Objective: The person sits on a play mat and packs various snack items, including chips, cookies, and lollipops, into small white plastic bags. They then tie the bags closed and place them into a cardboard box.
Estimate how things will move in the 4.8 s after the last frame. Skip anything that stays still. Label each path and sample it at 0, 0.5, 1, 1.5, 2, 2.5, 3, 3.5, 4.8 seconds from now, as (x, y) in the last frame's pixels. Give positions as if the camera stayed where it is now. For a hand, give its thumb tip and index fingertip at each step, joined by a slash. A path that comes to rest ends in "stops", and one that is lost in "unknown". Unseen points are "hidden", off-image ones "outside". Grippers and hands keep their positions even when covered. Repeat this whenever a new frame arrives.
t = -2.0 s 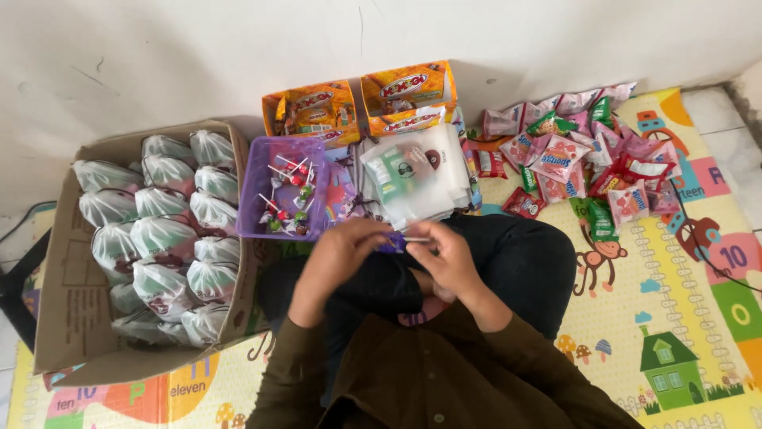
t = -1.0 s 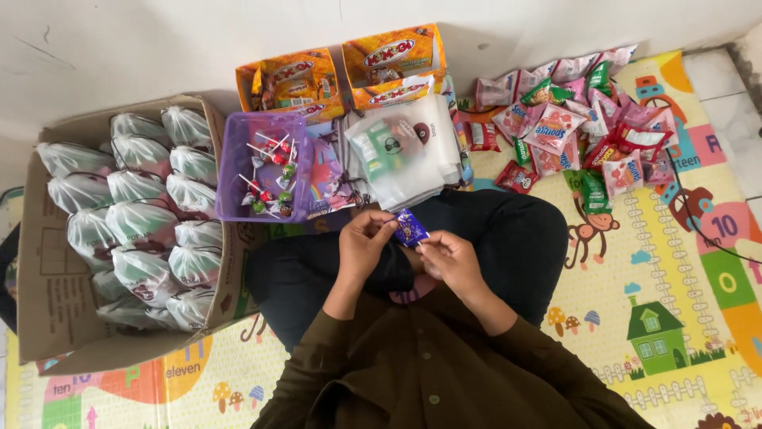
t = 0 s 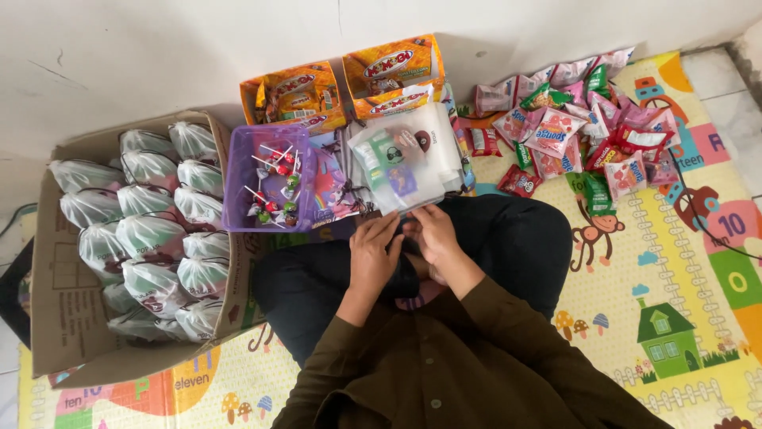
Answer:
purple wrapped lollipop: (402, 181) (394, 169) (388, 152) (389, 150) hidden hidden hidden hidden hidden
white drawstring bag with snacks: (396, 167) (395, 164) (394, 163) (397, 165) (407, 175) (414, 216) (413, 232) (417, 229) (427, 239)
left hand: (402, 238)/(399, 220) (402, 237)/(397, 215) (402, 238)/(397, 216) (373, 226)/(383, 205) (376, 178)/(385, 154) (365, 201)/(376, 197) (378, 216)/(379, 224) (341, 202)/(361, 193) (419, 230)/(414, 214)
right hand: (410, 205)/(411, 204) (399, 196)/(400, 194) (399, 183)/(405, 183) (395, 195)/(397, 190) (427, 216)/(426, 200) (432, 206)/(439, 206) (449, 214)/(451, 224) (487, 201)/(482, 183) (435, 271)/(444, 183)

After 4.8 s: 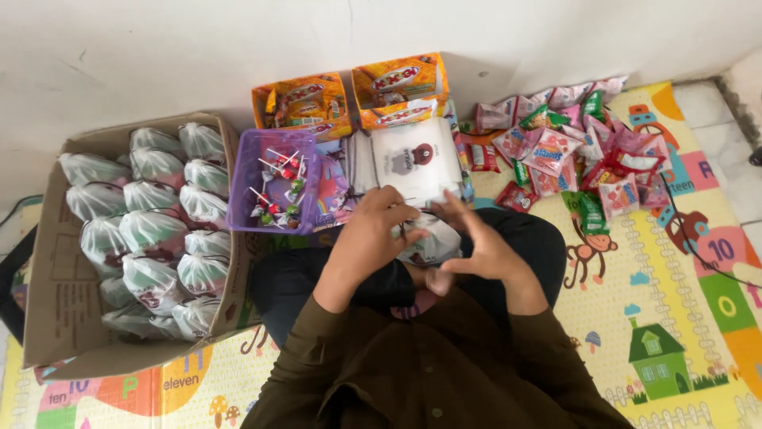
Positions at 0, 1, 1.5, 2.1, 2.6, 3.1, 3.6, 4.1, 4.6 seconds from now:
white drawstring bag with snacks: (429, 240) (270, 216) (84, 283) (156, 321) (152, 319) (141, 325) stops
flat white bear-print bag: (416, 160) (416, 160) (416, 160) (416, 160) (416, 160) (416, 160) (415, 156) (415, 164) (408, 179)
left hand: (420, 234)/(416, 218) (287, 238)/(250, 181) (90, 303)/(61, 284) (160, 333)/(134, 313) (156, 336)/(127, 299) (214, 241)/(174, 197) (370, 197)/(375, 182) (381, 195)/(388, 190) (400, 224)/(398, 218)
right hand: (434, 275)/(445, 190) (384, 233)/(377, 192) (413, 210)/(406, 190) (422, 213)/(413, 191) (427, 213)/(418, 192) (413, 202)/(413, 183) (381, 181)/(385, 179) (424, 212)/(424, 217) (421, 233)/(416, 228)

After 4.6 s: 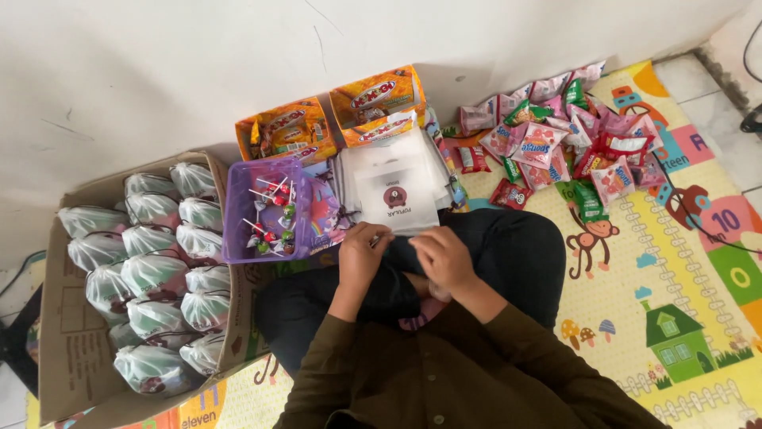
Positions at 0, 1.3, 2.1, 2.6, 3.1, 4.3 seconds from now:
flat white bear-print bag: (394, 193) (393, 196) (411, 164) (438, 146) (450, 142) (399, 178)
green Rosta snack packet: (588, 200) (588, 200) (588, 200) (588, 200) (558, 186) (369, 179)
left hand: (393, 238)/(390, 233) (374, 234)/(370, 209) (386, 218)/(396, 210) (392, 208)/(378, 188) (404, 210)/(394, 188) (351, 178)/(346, 174)
right hand: (415, 244)/(409, 240) (396, 249)/(399, 249) (457, 213)/(455, 206) (623, 195)/(637, 220) (544, 200)/(566, 197) (377, 193)/(404, 147)

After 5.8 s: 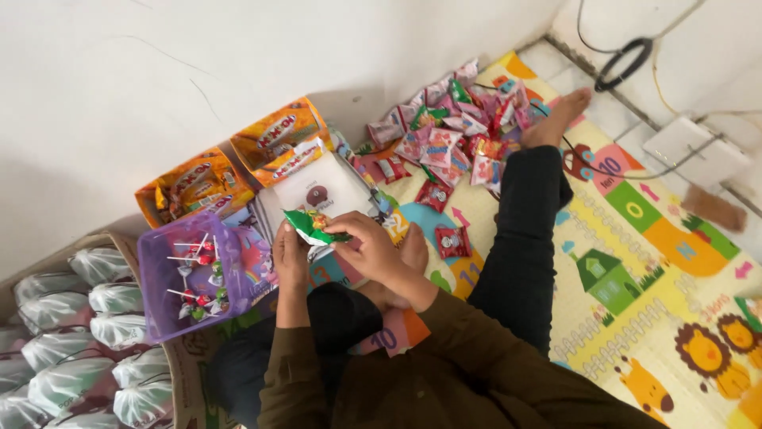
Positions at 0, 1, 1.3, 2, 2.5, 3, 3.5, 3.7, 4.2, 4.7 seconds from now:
green Rosta snack packet: (314, 228) (331, 206) (326, 200) (319, 196) (317, 161) (321, 182) (313, 174) (311, 176) (313, 185) (318, 172)
left hand: (285, 222)/(299, 210) (297, 202)/(307, 184) (295, 209)/(291, 182) (298, 211)/(292, 189) (299, 178)/(290, 156) (301, 196)/(293, 174) (295, 189)/(285, 169) (295, 189)/(283, 169) (287, 193)/(289, 188) (289, 183)/(288, 177)
right hand: (329, 242)/(325, 231) (360, 216)/(344, 214) (358, 213)/(342, 208) (438, 223)/(452, 207) (420, 155)/(418, 148) (439, 239)/(427, 228) (424, 126)/(423, 126) (404, 115)/(406, 98) (330, 180)/(334, 171) (335, 174)/(339, 166)

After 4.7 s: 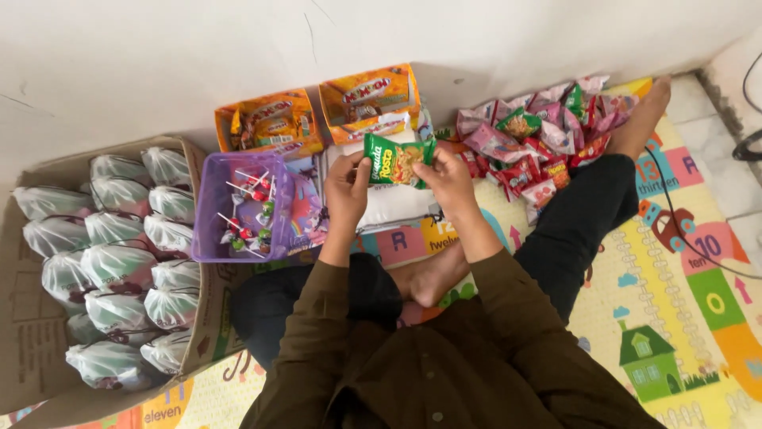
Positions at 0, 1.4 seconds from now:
flat white bear-print bag: (391, 200) (387, 178)
green Rosta snack packet: (399, 161) (408, 203)
left hand: (364, 160)/(365, 153) (416, 218)/(417, 213)
right hand: (413, 164)/(419, 156) (413, 219)/(425, 214)

